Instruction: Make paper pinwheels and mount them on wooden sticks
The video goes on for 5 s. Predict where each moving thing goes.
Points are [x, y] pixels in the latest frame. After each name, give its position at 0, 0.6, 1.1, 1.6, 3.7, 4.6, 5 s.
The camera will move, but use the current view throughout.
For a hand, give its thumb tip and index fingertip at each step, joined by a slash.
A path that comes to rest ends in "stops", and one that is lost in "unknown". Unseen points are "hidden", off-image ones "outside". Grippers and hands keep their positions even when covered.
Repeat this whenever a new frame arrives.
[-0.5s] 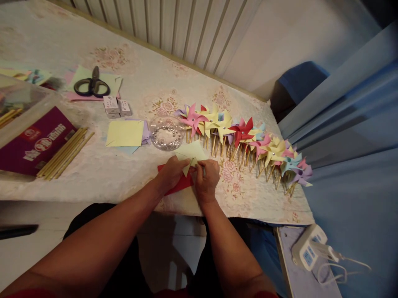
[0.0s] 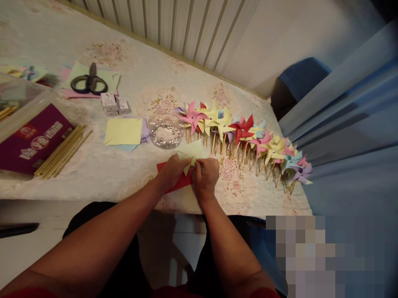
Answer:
light green paper pinwheel: [191, 153] [191, 153] [191, 153] [192, 154] [201, 157] [193, 151] [191, 150]
right hand: [199, 162]/[195, 163] [199, 162]/[195, 164] [199, 162]/[195, 164] [197, 163]/[194, 165] [202, 159]/[204, 160] [213, 163]/[213, 160] [201, 167]/[194, 160]

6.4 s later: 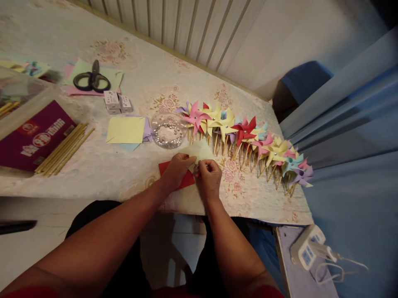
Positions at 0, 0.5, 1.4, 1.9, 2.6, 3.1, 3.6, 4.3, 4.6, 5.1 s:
light green paper pinwheel: [198, 153] [198, 153] [204, 163] [205, 167] [210, 158] [205, 159] [198, 153] [198, 152] [200, 153] [201, 154]
left hand: [198, 158]/[196, 163] [199, 158]/[195, 164] [203, 168]/[200, 171] [201, 170]/[200, 173] [206, 165]/[205, 163] [203, 161]/[203, 159] [196, 154]/[195, 157] [195, 154]/[194, 157] [197, 157]/[197, 157] [200, 159]/[196, 159]
right hand: [201, 161]/[200, 166] [200, 161]/[199, 166] [206, 166]/[205, 163] [203, 168]/[202, 164] [209, 159]/[211, 151] [202, 159]/[203, 153] unknown

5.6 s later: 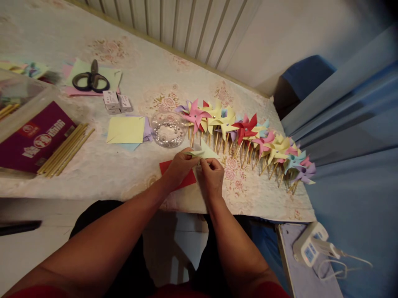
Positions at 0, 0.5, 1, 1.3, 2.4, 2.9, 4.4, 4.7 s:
light green paper pinwheel: [203, 152] [204, 152] [204, 153] [205, 154] [208, 169] [211, 160] [203, 158] [199, 156]
left hand: [202, 159]/[195, 160] [203, 159]/[196, 161] [203, 159]/[198, 162] [201, 157]/[199, 160] [203, 172]/[201, 172] [205, 158]/[204, 162] [204, 159]/[204, 160] [200, 155]/[201, 155]
right hand: [203, 159]/[202, 166] [203, 159]/[203, 166] [204, 160]/[203, 166] [212, 159]/[211, 163] [204, 168]/[205, 167] [209, 160]/[211, 158] [205, 158]/[205, 157] [216, 159]/[217, 159]

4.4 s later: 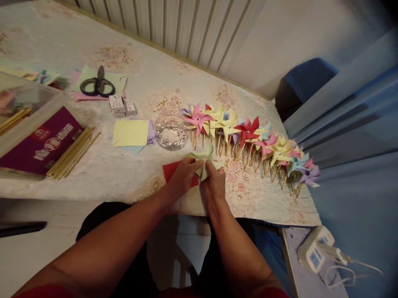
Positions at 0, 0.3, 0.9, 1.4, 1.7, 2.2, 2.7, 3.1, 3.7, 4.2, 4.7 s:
light green paper pinwheel: [206, 161] [202, 158] [199, 156] [201, 156] [202, 156] [202, 157] [201, 157] [201, 156] [201, 157] [200, 156] [194, 162]
left hand: [206, 162]/[207, 163] [203, 157]/[204, 157] [200, 156]/[199, 159] [203, 160]/[204, 160] [205, 160]/[203, 164] [205, 160]/[203, 164] [205, 160]/[202, 165] [204, 160]/[200, 166] [204, 160]/[200, 166] [199, 158]/[197, 161] [193, 164]/[195, 164]
right hand: [208, 161]/[208, 160] [219, 162]/[219, 162] [206, 168]/[201, 163] [206, 163]/[205, 168] [207, 162]/[207, 168] [207, 163]/[207, 168] [207, 163]/[207, 169] [206, 162]/[205, 168] [205, 163]/[205, 168] [219, 163]/[216, 168] [209, 164]/[207, 167]

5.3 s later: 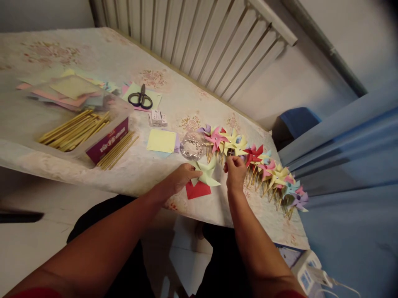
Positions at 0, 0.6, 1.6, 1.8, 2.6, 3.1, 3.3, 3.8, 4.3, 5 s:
light green paper pinwheel: [206, 173] [204, 175] [207, 172] [211, 170] [222, 174] stops
left hand: [205, 176]/[206, 175] [202, 178]/[205, 176] [205, 174]/[206, 174] [209, 172]/[210, 172] [225, 173]/[224, 172] stops
right hand: [227, 158]/[227, 161] [200, 146]/[198, 148] [220, 160]/[219, 162] [221, 181]/[220, 184] [217, 179]/[215, 180] stops

